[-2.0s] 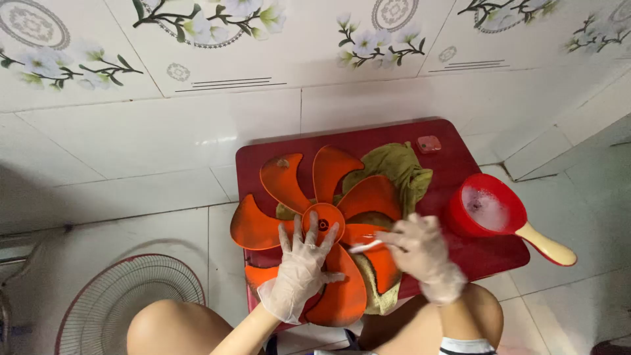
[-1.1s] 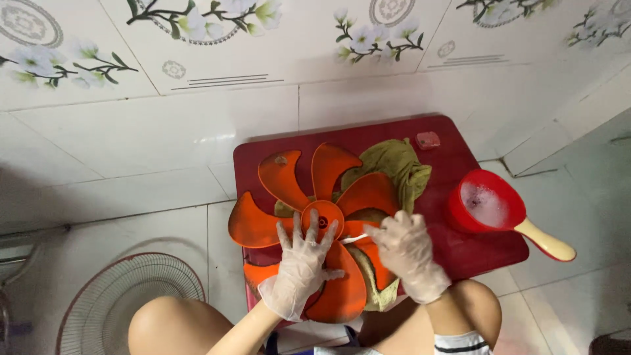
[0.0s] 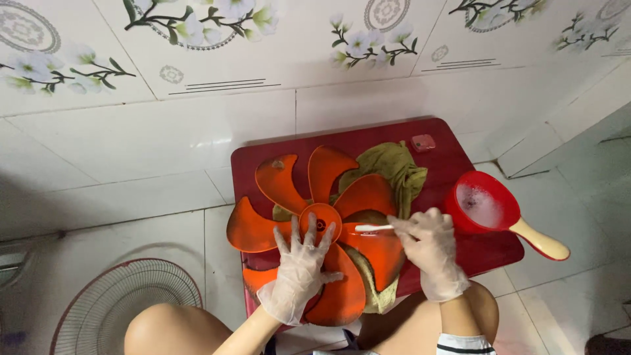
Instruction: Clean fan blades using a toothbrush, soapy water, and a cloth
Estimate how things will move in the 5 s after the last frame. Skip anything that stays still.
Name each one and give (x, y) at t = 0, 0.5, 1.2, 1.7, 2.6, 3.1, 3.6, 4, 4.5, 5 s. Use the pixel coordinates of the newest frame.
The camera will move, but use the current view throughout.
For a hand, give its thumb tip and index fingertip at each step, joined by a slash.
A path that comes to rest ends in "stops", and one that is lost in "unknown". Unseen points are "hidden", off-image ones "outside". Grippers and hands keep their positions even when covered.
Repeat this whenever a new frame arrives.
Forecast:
white toothbrush: (386, 228) (385, 236) (503, 212) (503, 212) (503, 212) (503, 212) (503, 212) (495, 211) (464, 201) (395, 246)
olive green cloth: (393, 173) (393, 173) (393, 173) (401, 188) (378, 204) (379, 202) (403, 206) stops
left hand: (339, 277)/(332, 223) (337, 275)/(329, 223) (325, 247)/(319, 221) (331, 249)/(318, 239) (334, 249)/(322, 242) (332, 251)/(324, 242) (329, 251)/(320, 241) (328, 254)/(317, 249) (323, 251)/(315, 244) (322, 252)/(314, 242)
right hand: (398, 228)/(390, 220) (397, 237)/(389, 230) (441, 195)/(431, 175) (408, 191)/(413, 199) (354, 233)/(350, 224) (350, 235)/(339, 225) (460, 214)/(454, 200) (513, 195)/(514, 201) (490, 213)/(481, 197) (409, 255)/(402, 240)

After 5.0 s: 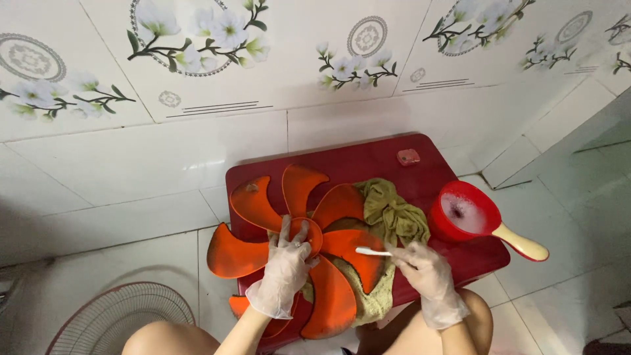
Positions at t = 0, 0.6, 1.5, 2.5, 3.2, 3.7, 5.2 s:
white toothbrush: (385, 253) (388, 248) (383, 269) (379, 263) (365, 252) (374, 261) (407, 288)
left hand: (314, 262)/(306, 253) (312, 260)/(310, 250) (315, 260)/(310, 249) (319, 262)/(310, 252) (323, 259)/(312, 250) (326, 256)/(311, 249) (323, 254)/(312, 245)
right hand: (398, 261)/(389, 246) (401, 255)/(395, 249) (396, 271)/(385, 261) (386, 266)/(381, 260) (381, 261)/(368, 255) (396, 269)/(375, 261) (421, 302)/(412, 285)

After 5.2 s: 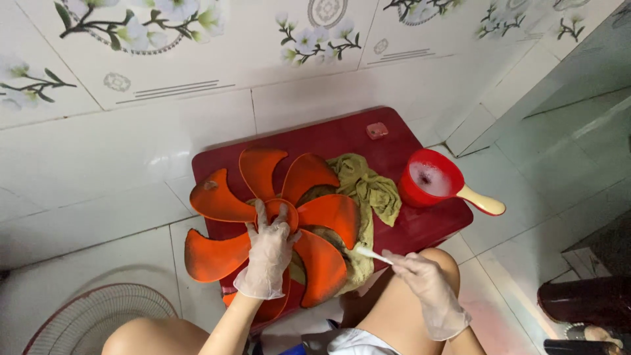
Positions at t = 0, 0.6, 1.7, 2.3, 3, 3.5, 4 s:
white toothbrush: (382, 258) (444, 180) (359, 233) (349, 225) (361, 240) (362, 250) (445, 180)
left hand: (299, 235)/(287, 227) (295, 243)/(289, 220) (289, 244)/(291, 225) stops
right hand: (395, 270)/(386, 255) (472, 213)/(460, 196) (368, 237)/(363, 233) (359, 233)/(354, 229) (373, 244)/(365, 241) (375, 255)/(368, 253) (457, 192)/(457, 180)

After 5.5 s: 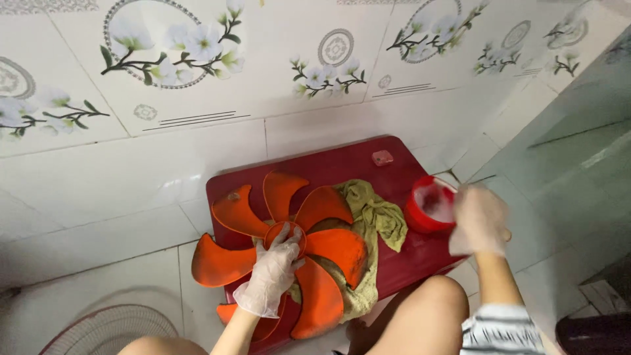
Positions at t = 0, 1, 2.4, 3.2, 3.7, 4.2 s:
white toothbrush: (450, 197) (374, 275) (380, 278) (376, 251) (376, 259) (369, 254)
right hand: (463, 197)/(464, 199) (384, 282)/(378, 275) (391, 285)/(386, 281) (388, 259)/(386, 259) (385, 264)/(383, 260) (380, 263)/(376, 258)

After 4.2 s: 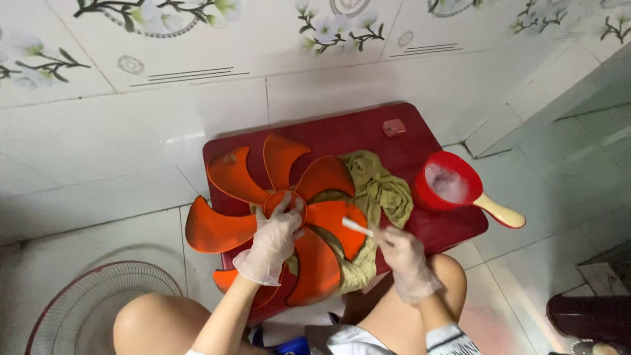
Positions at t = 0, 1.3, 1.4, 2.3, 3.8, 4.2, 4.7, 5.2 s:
white toothbrush: (369, 232) (350, 242) (368, 215) (448, 200) stops
olive green cloth: (379, 192) (379, 192) (379, 192) (369, 190) (360, 204) (361, 209) (362, 207) (361, 197)
left hand: (297, 232)/(302, 215) (296, 237)/(292, 230) (289, 235)/(292, 229) (306, 231)/(297, 233) (308, 228)/(300, 220) (309, 228)/(301, 219) (310, 228)/(299, 226) (307, 226)/(299, 223)
right hand: (379, 241)/(375, 237) (361, 240)/(362, 242) (372, 232)/(370, 234) (381, 203)/(376, 191) (328, 233)/(318, 221) (339, 248)/(334, 244) (352, 238)/(345, 229) (357, 201)/(354, 192)

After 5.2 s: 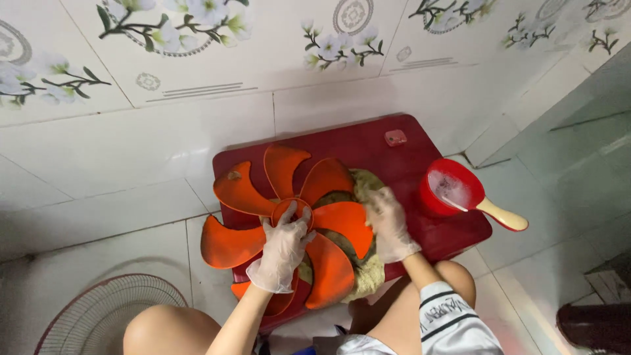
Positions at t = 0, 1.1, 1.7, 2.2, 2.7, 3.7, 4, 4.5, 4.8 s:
white toothbrush: (453, 203) hidden (453, 195) (461, 185) (393, 240) (394, 235) (384, 251) stops
olive green cloth: (368, 202) (386, 217) stops
left hand: (316, 230)/(309, 228) (312, 239)/(310, 218) (314, 239)/(306, 239) (282, 218)/(296, 206) (287, 220)/(295, 205) (282, 221)/(288, 207) (314, 235)/(302, 235) (304, 230)/(306, 210) (301, 230)/(308, 227)
right hand: (364, 206)/(361, 197) (444, 197)/(443, 179) (449, 200)/(458, 195) (478, 203)/(481, 203) (403, 239)/(400, 234) (400, 237)/(398, 236) (397, 244)/(395, 244) (393, 245)/(394, 245) (394, 249)/(395, 247)

